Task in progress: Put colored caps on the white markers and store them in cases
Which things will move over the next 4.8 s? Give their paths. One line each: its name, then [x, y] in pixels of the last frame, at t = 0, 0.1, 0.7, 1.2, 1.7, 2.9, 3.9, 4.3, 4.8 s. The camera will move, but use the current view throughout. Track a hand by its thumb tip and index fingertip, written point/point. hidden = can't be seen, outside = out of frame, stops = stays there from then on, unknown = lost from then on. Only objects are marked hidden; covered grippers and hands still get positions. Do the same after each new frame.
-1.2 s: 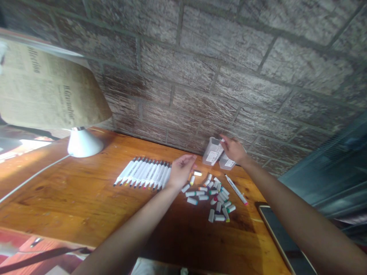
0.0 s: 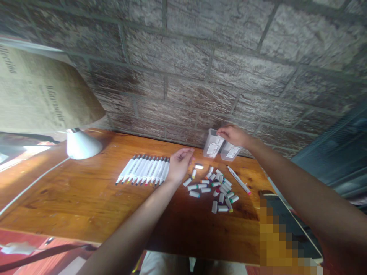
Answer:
white marker with one magenta cap: [239, 180] [239, 180] [239, 180] [239, 180] [235, 173] [231, 173] [242, 182] [245, 179] [245, 179]
uncapped white marker with red-brown tip: hidden hidden hidden hidden [177, 173] hidden [182, 168] [206, 165] [208, 166]
left hand: [196, 149]/[194, 152] [197, 150]/[194, 152] [196, 150]/[194, 152] [197, 159]/[196, 153] [182, 163]/[174, 168] [210, 168]/[204, 173] [184, 169]/[179, 172] [208, 163]/[203, 163] [207, 162]/[205, 162]
right hand: [218, 134]/[216, 137] [219, 134]/[217, 137] [219, 136]/[216, 137] [223, 134]/[219, 131] [235, 162]/[231, 166] [235, 168]/[232, 169] [235, 170]/[238, 174] [225, 172]/[220, 175] [216, 186]/[215, 185]

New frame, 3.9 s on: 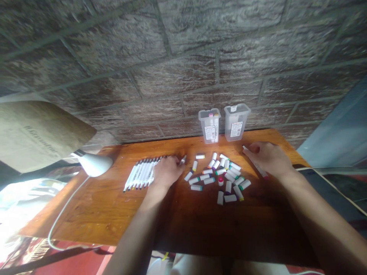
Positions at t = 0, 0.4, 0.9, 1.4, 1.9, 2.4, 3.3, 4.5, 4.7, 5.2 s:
uncapped white marker with red-brown tip: [181, 163] [193, 157] [192, 159] [190, 158] [188, 154] [188, 153] [209, 167] [222, 166] [229, 158] [233, 155]
left hand: [183, 163]/[180, 168] [194, 154]/[192, 154] [188, 155]/[191, 153] [187, 151]/[191, 149] [187, 151]/[189, 145] [187, 152]/[188, 147] [208, 161]/[206, 153] [225, 182]/[232, 177] [210, 164]/[213, 162] [209, 171]/[212, 170]
right hand: [243, 150]/[249, 153] [220, 158]/[218, 163] [216, 176]/[216, 175] [215, 180]/[214, 175] [216, 178]/[215, 177] [217, 173]/[217, 172] [215, 178]/[203, 176] [218, 167]/[217, 162] [227, 151]/[228, 150] [231, 144]/[231, 148]

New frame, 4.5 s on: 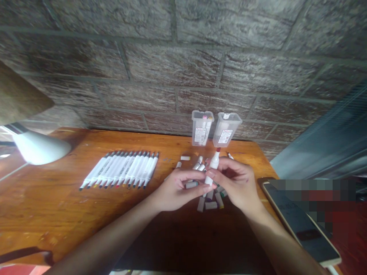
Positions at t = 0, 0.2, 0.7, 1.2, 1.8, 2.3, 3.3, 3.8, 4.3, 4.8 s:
uncapped white marker with red-brown tip: [212, 171] [221, 164] [223, 161] [221, 162] [231, 153] [232, 156] [234, 163] [244, 157] [231, 157] [241, 146]
left hand: [211, 189]/[218, 184] [198, 167]/[201, 166] [194, 174]/[196, 174] [194, 175]/[195, 174] [194, 169]/[198, 166] [196, 169]/[200, 164] [198, 170]/[200, 164] [198, 171]/[200, 164] [197, 169]/[198, 163] [196, 165]/[198, 159]
right hand: [208, 173]/[207, 166] [219, 157]/[219, 156] [223, 150]/[221, 154] [222, 152]/[219, 156] [224, 154]/[221, 146] [219, 157]/[218, 156] [215, 167]/[213, 164] [226, 156]/[224, 155] [222, 159]/[228, 140] [238, 150]/[233, 144]

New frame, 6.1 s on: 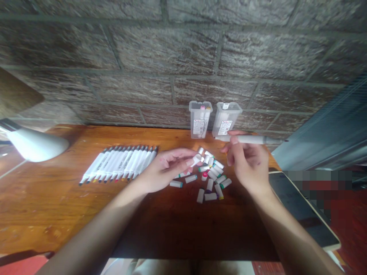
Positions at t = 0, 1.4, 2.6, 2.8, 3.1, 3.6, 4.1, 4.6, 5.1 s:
uncapped white marker with red-brown tip: [247, 139] [242, 138] [246, 136] [245, 140] [240, 138] [219, 162] [226, 151] [224, 154] [221, 158]
white cap with orange end: [196, 160] [197, 165] [187, 150] [184, 145] [179, 143] [181, 148] [183, 153] [185, 159] [185, 159]
left hand: [195, 163]/[199, 157] [194, 167]/[200, 162] [189, 157]/[188, 149] [183, 149]/[185, 142] [179, 142]/[182, 140] [185, 151]/[185, 146] [189, 156]/[187, 149] [188, 164]/[191, 160] [189, 165]/[191, 160]
right hand: [232, 139]/[227, 135] [249, 128]/[233, 143] [246, 130]/[233, 134] [234, 139]/[231, 125] [234, 141]/[222, 133] [208, 164]/[205, 166] [218, 145]/[220, 159] [215, 148]/[215, 159] [211, 154]/[208, 162]

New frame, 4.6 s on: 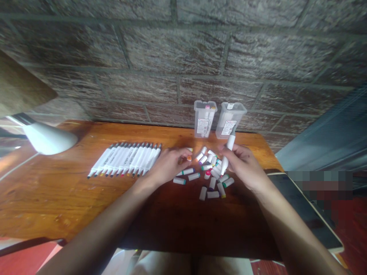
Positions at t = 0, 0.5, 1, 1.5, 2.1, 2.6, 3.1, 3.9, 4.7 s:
uncapped white marker with red-brown tip: [228, 153] [224, 157] [221, 151] [224, 144] [224, 144] [226, 144] [228, 145] [227, 146] [230, 154]
white cap with orange end: [189, 157] [189, 158] [191, 154] [195, 152] [196, 154] [194, 152] [183, 142] [183, 145] [186, 150]
left hand: [191, 162]/[194, 158] [193, 163]/[195, 158] [194, 156]/[194, 151] [199, 158]/[194, 149] [199, 163]/[196, 152] [198, 158]/[195, 147] [180, 136]/[180, 142] [181, 135]/[181, 143] [190, 143]/[182, 149]
right hand: [219, 147]/[219, 157] [215, 152]/[212, 161] [218, 148]/[214, 149] [223, 141]/[221, 144] [225, 142]/[220, 144] [229, 139]/[227, 145] [232, 139]/[228, 143] [230, 138]/[227, 144] [215, 155]/[219, 152]

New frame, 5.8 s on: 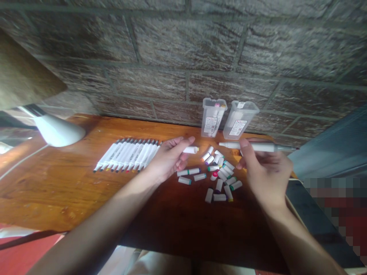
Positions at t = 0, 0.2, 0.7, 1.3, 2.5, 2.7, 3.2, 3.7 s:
uncapped white marker with red-brown tip: [254, 146] [253, 147] [251, 146] [252, 145] [254, 145] [253, 145] [250, 141] [243, 146]
white cap with orange end: [191, 150] [190, 151] [193, 152] [194, 158] [196, 161] [196, 162] [196, 160] [194, 145]
left hand: [195, 139]/[183, 150] [196, 139]/[183, 151] [196, 139]/[188, 153] [202, 163]/[197, 163] [199, 168]/[201, 161] [198, 167]/[200, 162] [198, 166]/[199, 165] [197, 149]/[195, 139]
right hand: [241, 141]/[240, 149] [240, 142]/[239, 148] [240, 142]/[241, 151] [240, 140]/[242, 154] [243, 139]/[243, 144] [243, 139]/[243, 141] [238, 140]/[239, 138] [237, 140]/[238, 137]

